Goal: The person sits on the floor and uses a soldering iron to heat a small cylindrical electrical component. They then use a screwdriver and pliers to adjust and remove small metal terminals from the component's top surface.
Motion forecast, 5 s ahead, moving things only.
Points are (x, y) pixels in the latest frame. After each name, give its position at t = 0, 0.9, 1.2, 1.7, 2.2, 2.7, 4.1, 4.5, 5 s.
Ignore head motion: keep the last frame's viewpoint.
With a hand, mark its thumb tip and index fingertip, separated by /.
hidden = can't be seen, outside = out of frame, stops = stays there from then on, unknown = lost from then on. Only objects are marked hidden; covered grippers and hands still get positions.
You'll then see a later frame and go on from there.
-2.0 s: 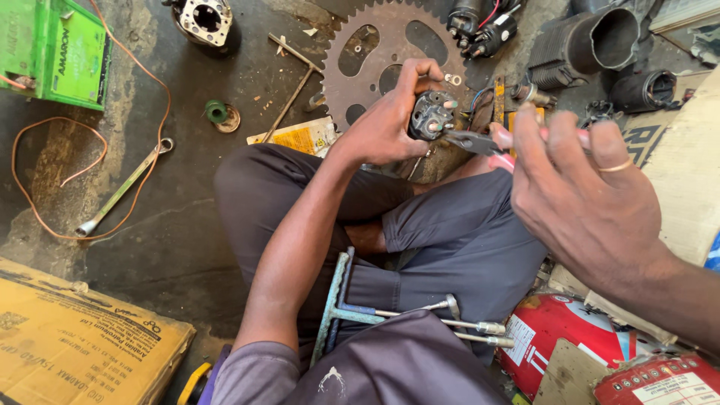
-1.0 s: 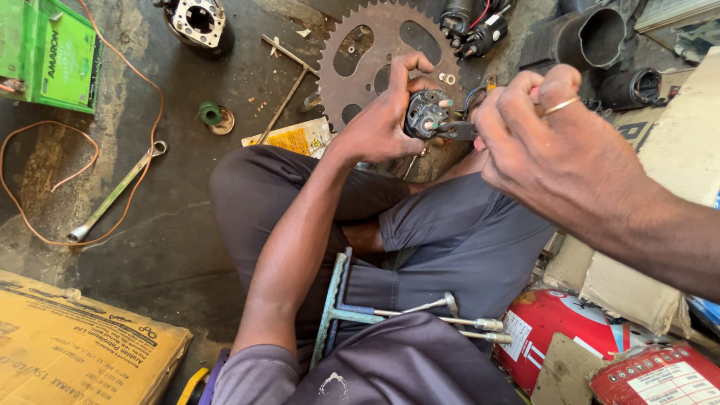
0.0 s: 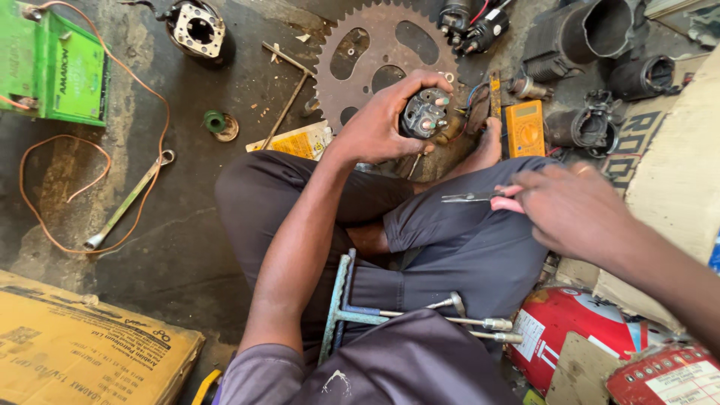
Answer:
black cylindrical starter solenoid: (425, 113) (428, 109) (425, 107) (426, 109) (434, 104) (426, 106) (433, 96) stops
red-handled needle-nose pliers: (495, 197) (533, 182) (563, 198) (460, 175) (418, 147) (418, 164) (414, 157) stops
yellow and black hacksaw blade: (495, 99) (495, 99) (495, 99) (495, 99) (495, 99) (495, 99) (495, 99) (521, 92) (560, 82)
left hand: (428, 153)/(446, 86) (439, 140)/(427, 55) (438, 138)/(434, 53) (439, 139)/(436, 57) (447, 145)/(435, 47) (439, 140)/(433, 55) (445, 154)/(431, 52) stops
right hand: (523, 213)/(513, 189) (531, 193)/(526, 189) (548, 204)/(541, 190) (475, 179)/(473, 177) (424, 153)/(427, 149) (423, 156)/(429, 153) (516, 78)/(516, 68) (496, 90)/(505, 77) (581, 58)/(572, 56)

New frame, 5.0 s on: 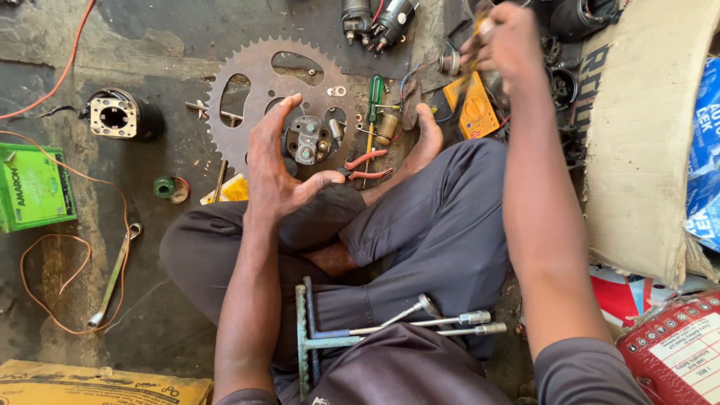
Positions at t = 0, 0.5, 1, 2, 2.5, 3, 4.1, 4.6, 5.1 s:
black cylindrical starter solenoid: (307, 139) (305, 144) (302, 152) (311, 158) stops
yellow and black hacksaw blade: (470, 62) (430, 130) (371, 231) (356, 250) (354, 252) (355, 250) (352, 229) (350, 248) (340, 232)
left hand: (347, 181)/(286, 101) (342, 175)/(288, 96) (332, 166)/(305, 119) (331, 155)/(306, 126) stops

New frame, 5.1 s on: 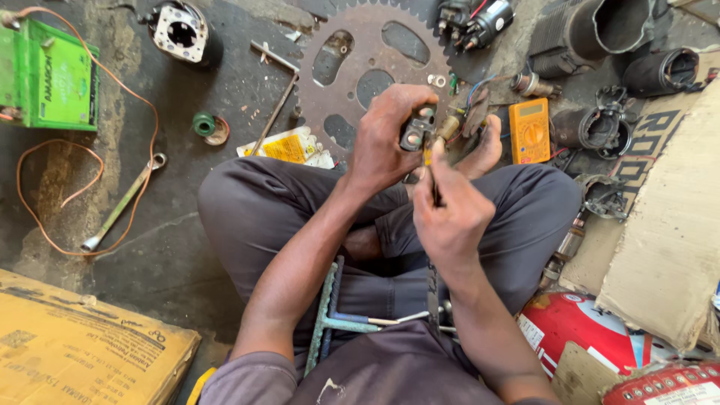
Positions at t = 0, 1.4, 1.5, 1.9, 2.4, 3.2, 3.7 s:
yellow and black hacksaw blade: (432, 214) (432, 223) (432, 229) (438, 227) (438, 221) (435, 216) (431, 221)

